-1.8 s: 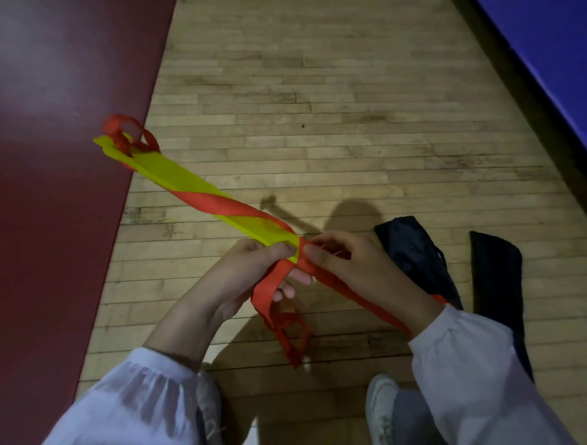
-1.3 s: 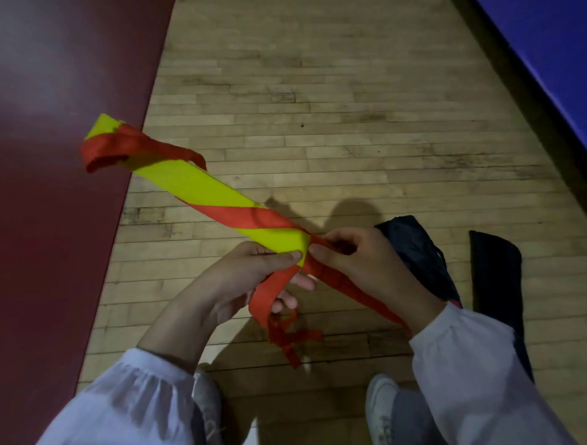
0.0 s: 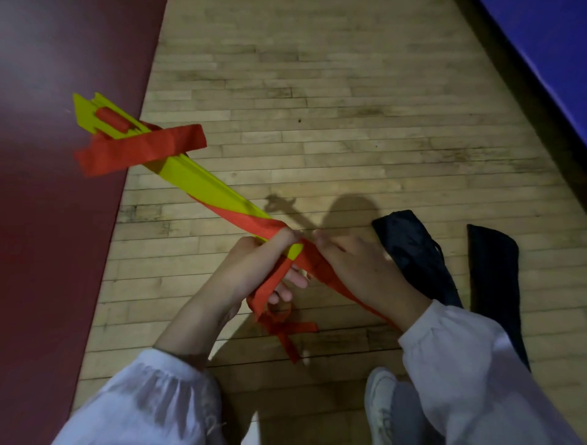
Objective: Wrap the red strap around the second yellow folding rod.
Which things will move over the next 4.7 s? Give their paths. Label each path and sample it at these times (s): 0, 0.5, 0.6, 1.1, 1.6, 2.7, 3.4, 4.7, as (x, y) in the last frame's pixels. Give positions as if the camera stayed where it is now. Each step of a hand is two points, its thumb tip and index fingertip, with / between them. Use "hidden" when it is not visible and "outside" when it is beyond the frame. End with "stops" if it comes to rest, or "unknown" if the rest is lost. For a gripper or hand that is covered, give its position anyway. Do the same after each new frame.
yellow folding rod bundle with red strap: (286, 242) (293, 236) (293, 237) (293, 239) (295, 230) (295, 246) (299, 237) (293, 244)
left hand: (302, 231)/(307, 267) (296, 214)/(297, 266) (296, 216)/(297, 264) (294, 230)/(308, 257) (298, 230)/(304, 267) (288, 223)/(300, 264) (294, 221)/(298, 262) (291, 211)/(299, 252)
right hand: (313, 225)/(312, 263) (311, 221)/(305, 253) (308, 223)/(302, 251) (301, 232)/(300, 253) (300, 240)/(309, 237) (308, 225)/(302, 257) (312, 225)/(297, 242) (297, 252)/(309, 242)

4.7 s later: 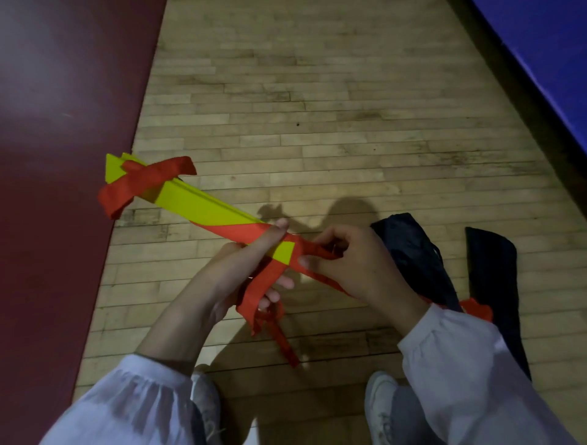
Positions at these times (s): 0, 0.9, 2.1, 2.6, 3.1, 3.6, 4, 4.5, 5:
yellow folding rod bundle with red strap: (292, 250) (295, 242) (305, 251) (305, 253) (302, 255) (306, 257) (305, 251) (306, 245) (305, 250)
left hand: (290, 216)/(298, 257) (295, 223)/(303, 253) (293, 254)/(299, 276) (294, 255)/(300, 277) (299, 227)/(295, 270) (298, 227)/(301, 274) (295, 223)/(299, 269) (288, 238)/(297, 262) (287, 247)/(296, 266)
right hand: (296, 257)/(308, 247) (308, 237)/(299, 257) (321, 227)/(310, 262) (315, 233)/(304, 256) (313, 235)/(300, 267) (304, 246)/(301, 272) (308, 244)/(301, 262) (297, 255)/(302, 246) (307, 253)/(310, 246)

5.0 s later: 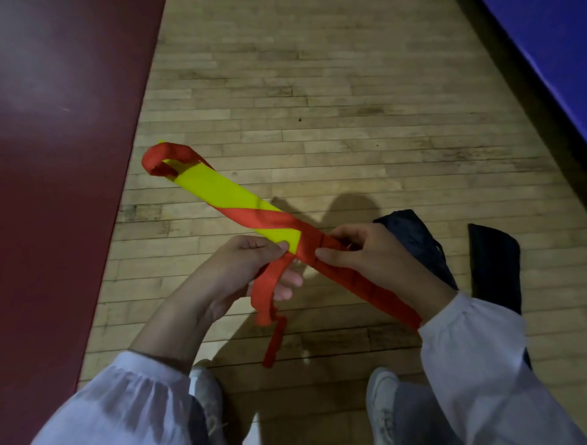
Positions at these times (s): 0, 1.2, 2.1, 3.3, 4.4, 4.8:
yellow folding rod bundle with red strap: (309, 246) (311, 256) (308, 241) (308, 255) (306, 244) (314, 258)
left hand: (291, 242)/(300, 262) (286, 216)/(298, 256) (285, 228)/(293, 251) (285, 217)/(290, 268) (288, 217)/(292, 261) (285, 236)/(294, 263)
right hand: (310, 249)/(313, 242) (317, 238)/(304, 277) (312, 252)/(307, 236) (302, 269)/(317, 256) (306, 245)/(302, 237) (312, 232)/(308, 250)

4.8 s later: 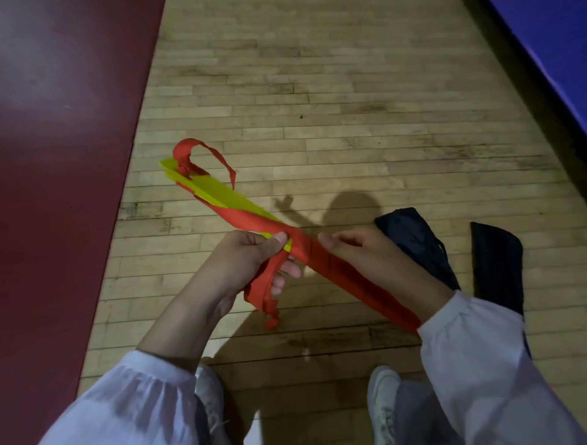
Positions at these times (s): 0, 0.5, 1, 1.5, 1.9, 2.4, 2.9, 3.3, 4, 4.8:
yellow folding rod bundle with red strap: (316, 256) (319, 250) (311, 250) (319, 260) (316, 248) (313, 245) (320, 252) (317, 250) (325, 268) (315, 245)
left hand: (287, 234)/(296, 261) (301, 236)/(307, 265) (289, 209)/(293, 259) (295, 215)/(297, 259) (295, 213)/(299, 259) (287, 223)/(297, 255) (286, 237)/(292, 258) (284, 201)/(289, 255) (291, 212)/(299, 254) (282, 221)/(295, 252)
right hand: (315, 230)/(311, 249) (317, 237)/(319, 238) (303, 254)/(312, 244) (318, 236)/(305, 264) (318, 232)/(308, 256) (306, 241)/(306, 245) (312, 245)/(312, 251) (306, 255)/(319, 252) (315, 240)/(307, 261) (306, 246)/(313, 235)

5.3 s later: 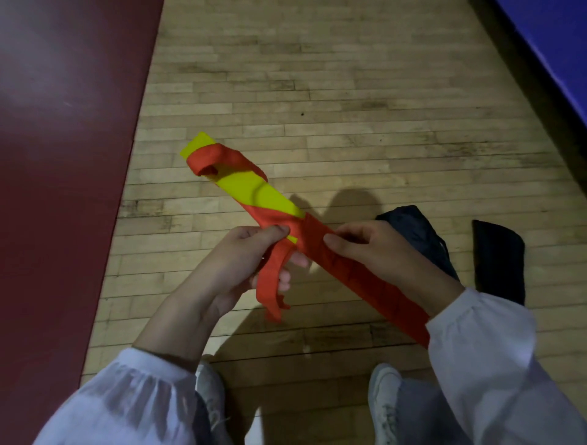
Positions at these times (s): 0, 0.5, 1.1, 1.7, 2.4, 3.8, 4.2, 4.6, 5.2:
yellow folding rod bundle with red strap: (332, 257) (326, 250) (335, 267) (322, 244) (333, 263) (339, 275) (333, 252) (327, 245) (336, 260)
left hand: (290, 226)/(303, 255) (284, 203)/(299, 249) (294, 210)/(299, 251) (290, 205)/(293, 253) (282, 230)/(298, 259) (290, 216)/(298, 254) (287, 209)/(294, 260) (279, 217)/(291, 251) (281, 230)/(294, 254)
right hand: (320, 232)/(316, 236) (314, 245)/(325, 240) (323, 244)/(319, 255) (316, 240)/(321, 238) (316, 236)/(310, 241) (319, 242)/(305, 260) (319, 231)/(309, 230) (315, 239)/(308, 227) (309, 249)/(312, 250)

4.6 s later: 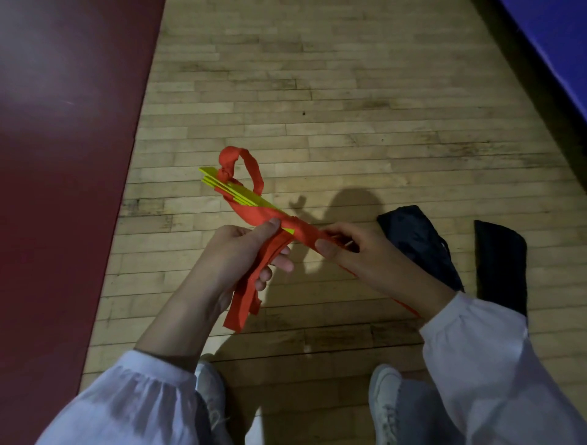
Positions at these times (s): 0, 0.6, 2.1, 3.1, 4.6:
yellow folding rod bundle with red strap: (328, 246) (338, 261) (326, 256) (333, 262) (336, 270)
left hand: (280, 217)/(292, 251) (283, 230)/(295, 255) (288, 208)/(294, 255) (282, 236)/(291, 253) (290, 207)/(291, 256)
right hand: (317, 240)/(309, 227) (310, 249)/(313, 250) (313, 241)/(309, 252) (310, 248)/(316, 259) (315, 238)/(308, 269)

